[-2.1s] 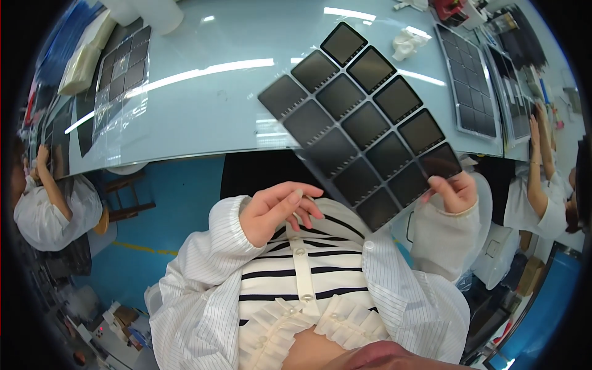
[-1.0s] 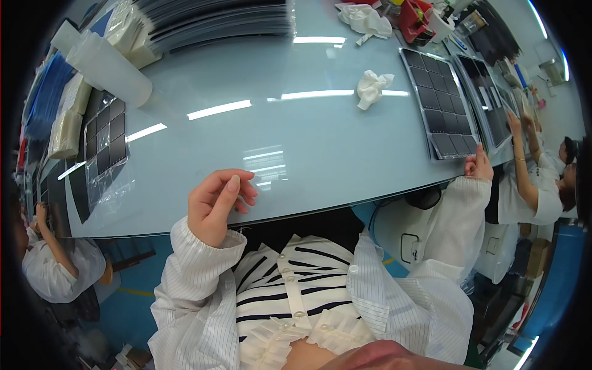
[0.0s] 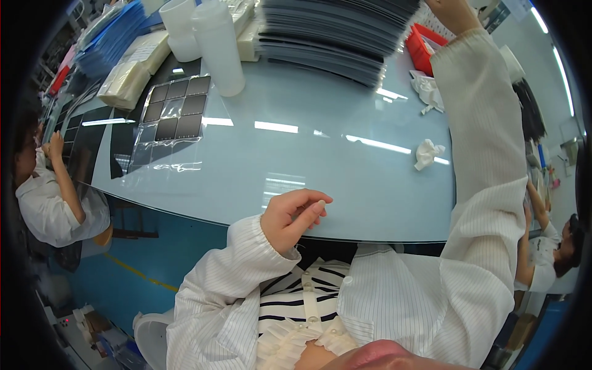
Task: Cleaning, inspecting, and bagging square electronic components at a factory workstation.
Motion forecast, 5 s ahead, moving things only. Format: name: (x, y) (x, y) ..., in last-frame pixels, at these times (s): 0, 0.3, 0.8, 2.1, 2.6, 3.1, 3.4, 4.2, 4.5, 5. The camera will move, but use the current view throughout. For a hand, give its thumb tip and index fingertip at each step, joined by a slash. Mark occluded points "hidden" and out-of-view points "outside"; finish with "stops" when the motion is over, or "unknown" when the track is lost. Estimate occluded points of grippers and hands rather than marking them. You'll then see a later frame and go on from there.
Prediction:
clear sheet of dark square panels: hidden hidden hidden (342, 238) (359, 225) (366, 226) (359, 227) (348, 230) (349, 229) (340, 229)
left hand: (319, 208)/(328, 205) (323, 209)/(330, 204) (320, 206)/(329, 203) (293, 239)/(311, 207) (300, 211)/(306, 210) (306, 211)/(310, 211) (294, 208)/(299, 210) (271, 206)/(279, 207) (272, 205)/(279, 206) (257, 203)/(265, 200)
right hand: outside outside (474, 10)/(477, 4) (405, 213)/(404, 208) (418, 209)/(422, 209) (423, 213)/(430, 213) (416, 212)/(423, 212) (404, 219)/(414, 218) (404, 219)/(414, 217) (397, 222)/(407, 215)

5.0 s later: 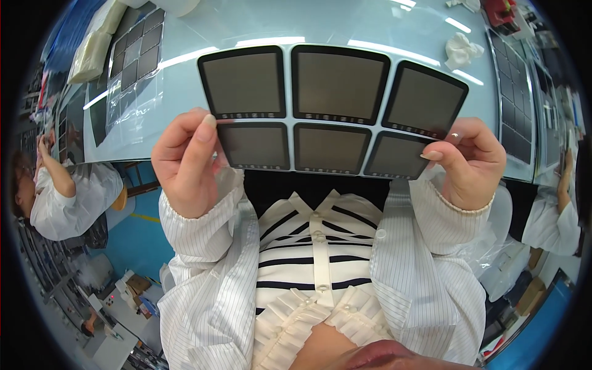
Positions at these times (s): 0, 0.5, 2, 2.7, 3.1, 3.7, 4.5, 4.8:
clear sheet of dark square panels: (330, 151) (325, 151) (325, 143) (367, 151) (377, 152) (380, 153) (394, 149) (387, 144)
dark square panel: hidden hidden (250, 150) (289, 163) (304, 166) (313, 168) (324, 167) (313, 161)
left hand: (204, 126)/(218, 120) (197, 129)/(211, 123) (197, 133)/(193, 90) (241, 139)/(228, 82) (258, 146)/(245, 82) (265, 155)/(246, 84) (289, 170)/(278, 95) (276, 159)/(255, 83)
right hand: (425, 142)/(439, 132) (414, 145)/(448, 86) (485, 101)/(487, 60) (500, 104)/(500, 71) (503, 105)/(501, 74) (502, 103)/(500, 74) (546, 75)/(538, 40) (539, 62)/(529, 31)

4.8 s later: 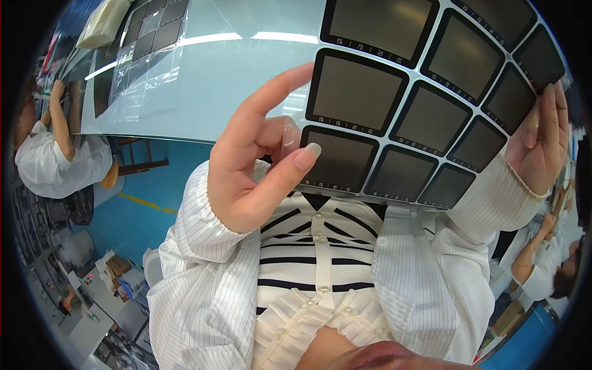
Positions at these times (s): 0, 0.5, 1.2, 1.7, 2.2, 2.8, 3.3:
clear sheet of dark square panels: (413, 155) (413, 160) (385, 167) (414, 140) (422, 121) (410, 122) (394, 119)
dark square panel: (339, 161) (348, 169) (324, 170) (374, 128) (351, 117) (212, 115) (244, 114)
left hand: (303, 155)/(294, 74) (314, 165)/(307, 93) (289, 206)/(315, 185) (338, 159)/(318, 158) (325, 144)/(317, 85) (190, 100)/(205, 104) (240, 86)/(259, 63)
right hand: (550, 103)/(547, 74) (548, 106)/(545, 77) (420, 67)/(409, 59) (468, 59)/(459, 45) (497, 67)/(494, 52) (513, 82)/(512, 62) (523, 81)/(522, 57)

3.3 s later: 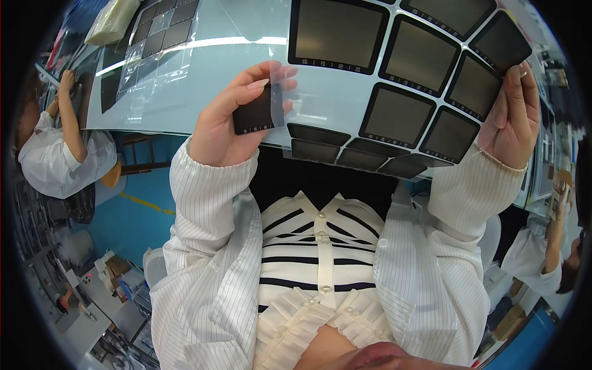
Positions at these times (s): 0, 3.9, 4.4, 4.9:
clear sheet of dark square panels: (398, 116) (367, 50) (417, 46) (416, 48)
dark square panel: (254, 110) (182, 116) (203, 119) (223, 123)
left hand: (252, 83)/(270, 63) (227, 86)/(224, 101) (273, 104)/(268, 111) (266, 108)/(262, 136)

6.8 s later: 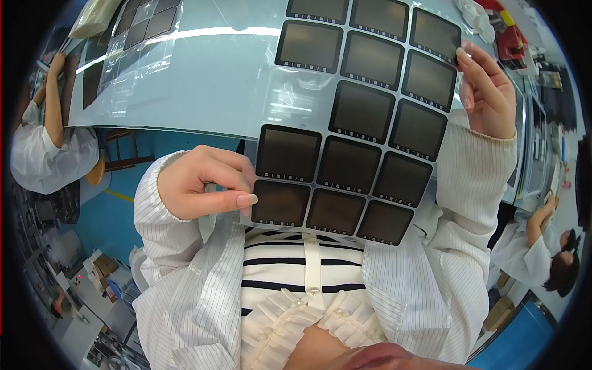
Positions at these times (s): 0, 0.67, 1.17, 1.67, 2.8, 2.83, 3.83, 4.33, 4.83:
clear sheet of dark square panels: (362, 112) (350, 87) (350, 69) stops
clear film partly filled with dark panels: (141, 33) (141, 33) (141, 33) (141, 33) (151, 36) (147, 44) (188, 119) (168, 116) (160, 76)
dark square panel: (135, 34) (135, 34) (135, 34) (135, 34) (140, 34) (136, 42) (217, 52) (194, 1) outside
left hand: (246, 202)/(240, 209) (246, 162)/(239, 183) (213, 154)/(219, 169) (111, 96)/(122, 90) (112, 59)/(115, 57) (108, 61)/(112, 58) (180, 110)/(177, 91) (133, 112)/(124, 61) (114, 82)/(127, 6)
right hand: (471, 60)/(459, 44) (439, 39)/(433, 30) (418, 32)/(427, 20) (412, 35)/(423, 21) (452, 23)/(456, 10) (456, 22)/(458, 5) (242, 88)/(192, 25) (192, 72)/outside outside

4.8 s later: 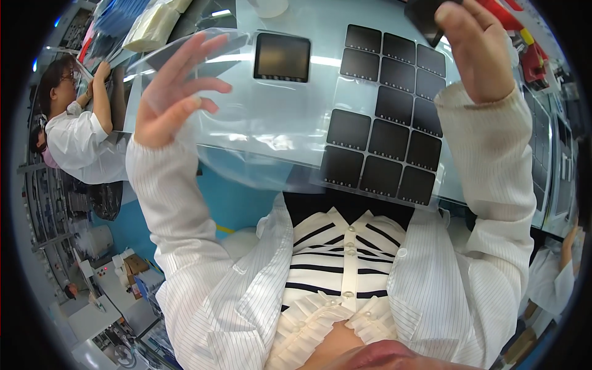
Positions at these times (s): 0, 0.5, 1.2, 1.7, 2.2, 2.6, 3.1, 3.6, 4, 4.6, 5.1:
clear sheet of dark square panels: (394, 106) (394, 106) (394, 106) (394, 106) (394, 106) (394, 106) (399, 110) (511, 146) (534, 156) (532, 151) (532, 151)
clear film partly filled with dark panels: (236, 102) (204, 74) (203, 60) stops
dark square panel: (427, 18) (364, 99) (349, 91) (347, 91) (355, 93) (355, 93) (354, 98) (480, 157) (523, 148) (525, 144) hidden
left hand: (195, 101)/(201, 34) (167, 85)/(165, 55) (212, 115)/(196, 83) (217, 102)/(195, 75) (301, 119)/(310, 99) (322, 110)/(339, 80) (314, 106)/(322, 76) (307, 103)/(316, 86) (308, 105)/(317, 92) (314, 109)/(323, 98) (322, 116)/(331, 100)
right hand: (433, 3)/outside (354, 120)/(368, 79) (344, 110)/(366, 94) (343, 112)/(368, 97) (373, 113)/(380, 86) (419, 251)/(412, 235) (410, 194)/(390, 211) (527, 221)/(526, 216) (538, 206)/(536, 219) (541, 201)/(548, 214) unknown

